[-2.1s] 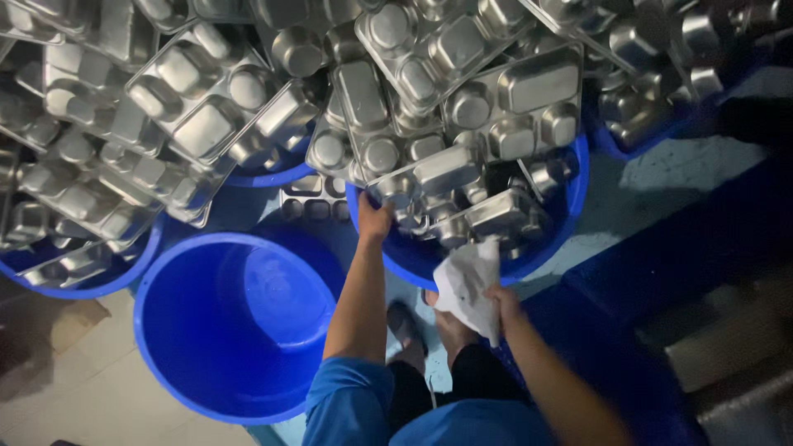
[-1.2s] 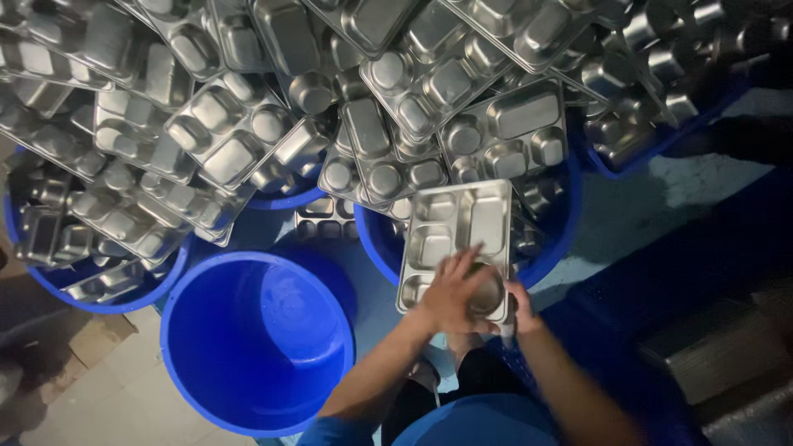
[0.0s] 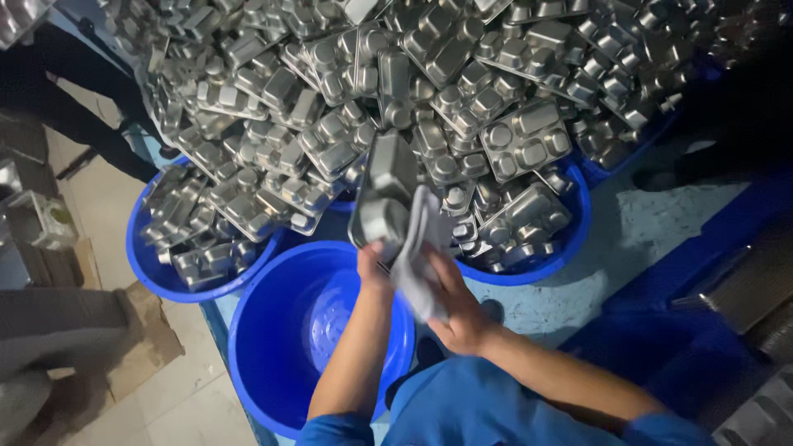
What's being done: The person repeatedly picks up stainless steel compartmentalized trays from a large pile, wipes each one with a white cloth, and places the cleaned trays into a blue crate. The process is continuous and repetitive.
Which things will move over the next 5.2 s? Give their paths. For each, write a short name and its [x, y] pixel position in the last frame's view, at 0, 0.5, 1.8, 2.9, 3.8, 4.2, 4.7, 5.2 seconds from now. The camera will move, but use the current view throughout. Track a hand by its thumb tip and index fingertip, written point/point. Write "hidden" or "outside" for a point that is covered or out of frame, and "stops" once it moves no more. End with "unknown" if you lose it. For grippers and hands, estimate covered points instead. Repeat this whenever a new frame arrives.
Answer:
white cloth: [419, 254] [490, 244] [553, 286] [560, 291] [538, 333] [490, 312] [518, 301] [521, 312]
steel compartment tray: [387, 198] [442, 234] [473, 293] [497, 294] [489, 249] [493, 257] [478, 263] [490, 292]
left hand: [377, 246]/[381, 210] [394, 284]/[412, 230] [427, 320]/[444, 279] [510, 398]/[509, 310] [419, 303]/[430, 272] [426, 305]/[430, 264] [394, 341]/[396, 284] [418, 335]/[419, 277]
right hand: [432, 309]/[424, 279] [494, 246]/[487, 230] [587, 271]/[557, 262] [589, 288]/[552, 275] [515, 310]/[518, 292] [486, 350]/[483, 316] [541, 283]/[531, 268] [525, 312]/[513, 287]

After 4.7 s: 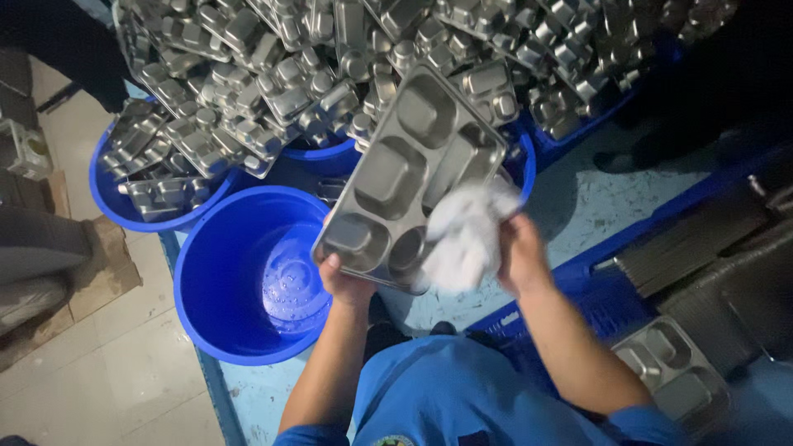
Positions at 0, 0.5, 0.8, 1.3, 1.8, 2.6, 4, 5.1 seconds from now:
white cloth: [466, 235] [467, 244] [510, 177] [455, 204] [428, 213] [537, 236] [600, 368] [414, 225]
steel compartment tray: [413, 180] [424, 209] [440, 230] [455, 237] [441, 223] [482, 221] [685, 388] [685, 388]
left hand: [334, 259]/[344, 211] [357, 253]/[368, 205] [378, 283]/[395, 219] [392, 265]/[400, 225] [390, 248]/[399, 209] [404, 245]/[427, 205] [587, 346]/[600, 328] [398, 224]/[404, 213]
right hand: [488, 218]/[481, 204] [469, 243]/[462, 221] [464, 215]/[506, 170] [431, 241]/[458, 200] [399, 259]/[420, 210] [501, 255]/[506, 247] [620, 393]/[625, 389] [439, 221]/[441, 209]

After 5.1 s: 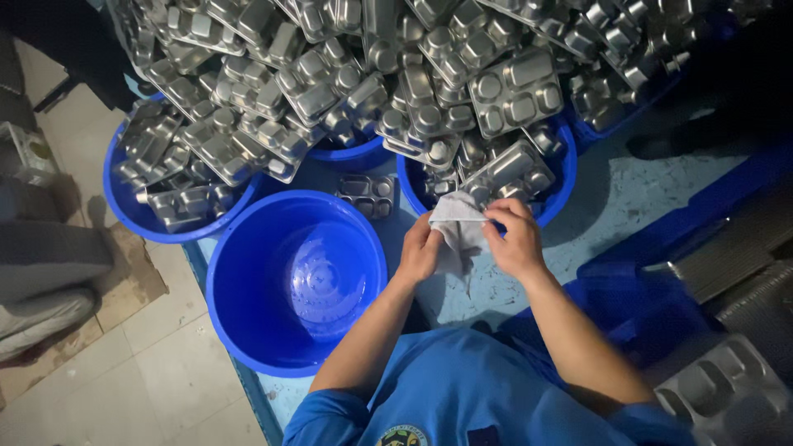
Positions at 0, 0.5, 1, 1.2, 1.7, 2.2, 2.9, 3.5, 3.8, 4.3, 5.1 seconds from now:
white cloth: [457, 229] [445, 207] [474, 213] [486, 209] [487, 203] [507, 213] [463, 203] [471, 186] [445, 206] [436, 205] [467, 193]
left hand: [440, 228]/[444, 216] [433, 211]/[431, 194] [429, 227]/[427, 213] [426, 237]/[428, 224] [475, 241]/[471, 225] [490, 238]/[489, 225] [417, 203]/[405, 205] [434, 194]/[419, 198] [464, 168]/[445, 176] [404, 205]/[402, 200] [435, 200]/[433, 192]
right hand: [484, 224]/[486, 212] [472, 220]/[470, 200] [483, 183]/[481, 173] [491, 186]/[469, 170] [493, 196]/[492, 188] [498, 185]/[496, 177] [549, 171]/[546, 166] [538, 177]/[533, 164] [442, 217]/[461, 176] [506, 188]/[496, 180] [489, 184]/[508, 163]

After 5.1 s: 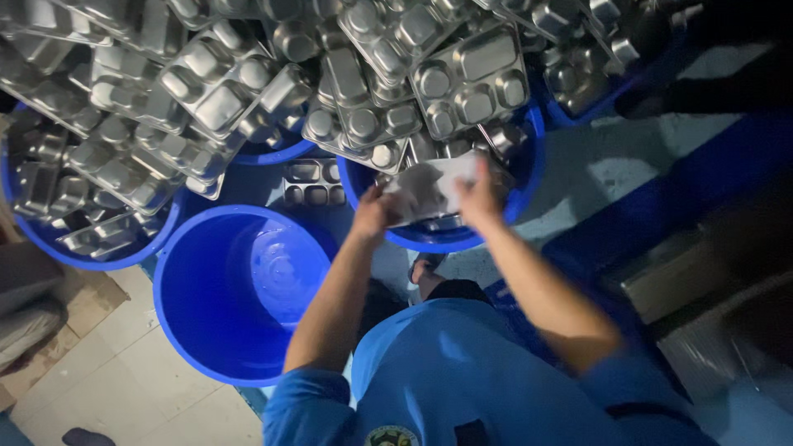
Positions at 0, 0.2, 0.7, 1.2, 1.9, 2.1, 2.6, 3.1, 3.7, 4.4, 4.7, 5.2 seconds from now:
white cloth: [430, 188] [423, 208] [451, 221] [447, 204] [478, 175] [471, 196] [487, 222] [507, 152] [439, 264] [438, 269] [483, 250] [502, 242]
steel compartment tray: [471, 168] [471, 168] [471, 168] [471, 168] [471, 168] [449, 167] [436, 205] [406, 232] [460, 320] [425, 361] [467, 325] [425, 278]
left hand: [394, 197]/[393, 186] [419, 208]/[424, 202] [430, 225]/[440, 208] [420, 209]/[423, 203] [420, 237]/[415, 218] [407, 242]/[402, 227] [393, 245]/[376, 219] [357, 240]/[380, 250] [380, 269]/[404, 271] [346, 269]/[375, 264] [333, 285]/[367, 254] [328, 264]/[358, 260]
right hand: [454, 180]/[476, 155] [422, 244]/[428, 233] [484, 194]/[462, 190] [481, 189]/[472, 189] [475, 173]/[502, 145] [463, 178]/[482, 154] [477, 210]/[471, 190] [540, 141]/[531, 138] [416, 320]/[426, 276] [444, 312]/[441, 285] [490, 251]/[501, 218] [506, 220]/[489, 212]

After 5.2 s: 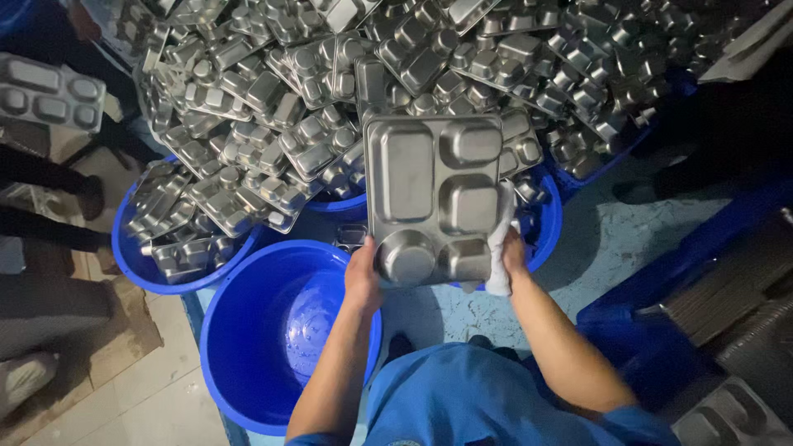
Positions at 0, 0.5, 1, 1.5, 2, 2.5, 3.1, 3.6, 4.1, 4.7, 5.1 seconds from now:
white cloth: [501, 242] [464, 264] [479, 254] [507, 156] [502, 251] [473, 265] [622, 378] [651, 317] [524, 335] [585, 333] [635, 253]
steel compartment tray: [435, 199] [428, 150] [483, 185] [466, 228] [427, 205] [529, 191] [623, 287] [612, 291] [586, 264] [560, 256] [550, 281]
left hand: [365, 241]/[387, 243] [403, 235]/[419, 248] [407, 242]/[408, 255] [399, 284]/[409, 294] [374, 255]/[400, 249] [522, 283]/[513, 279] [527, 276]/[539, 265] [513, 267]/[536, 262] [476, 250]/[503, 239] [446, 238]/[475, 230] [472, 253]/[494, 247]
right hand: [501, 221]/[489, 220] [475, 231]/[450, 225] [489, 246]/[488, 230] [533, 164]/[530, 153] [519, 226]/[506, 221] [551, 285]/[508, 275] [614, 354]/[626, 343] [583, 328]/[593, 303] [553, 334]/[549, 314] [603, 340]/[606, 321] [602, 275]/[629, 254]

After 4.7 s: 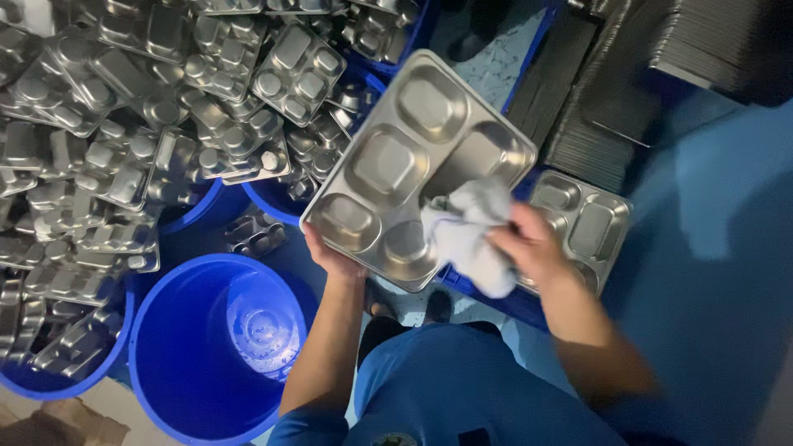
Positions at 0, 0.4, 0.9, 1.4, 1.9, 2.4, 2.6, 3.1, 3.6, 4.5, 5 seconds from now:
white cloth: [471, 233] [466, 135] [493, 200] [412, 275] [409, 301] [599, 215] [599, 207] [565, 221] [385, 266] [287, 190] [232, 142]
steel compartment tray: [418, 171] [421, 202] [419, 163] [427, 176] [418, 161] [511, 209] [566, 223] [583, 239] [583, 239] hidden hidden
left hand: [300, 226]/[329, 195] [334, 224]/[356, 200] [300, 220]/[333, 186] [324, 236]/[351, 204] [301, 245]/[327, 210] [438, 240]/[453, 230] [509, 275]/[480, 242] [487, 276]/[474, 256] [349, 268]/[354, 251] [279, 201]/[273, 194] [204, 172]/[206, 174]
right hand: [486, 231]/[483, 208] [451, 174]/[462, 139] [504, 233]/[504, 184] [416, 300]/[405, 258] [421, 321]/[402, 285] [592, 229]/[606, 207] [608, 226]/[622, 203] [567, 229]/[581, 210] [406, 249]/[389, 229] [311, 190]/[298, 170] [250, 92]/[248, 91]

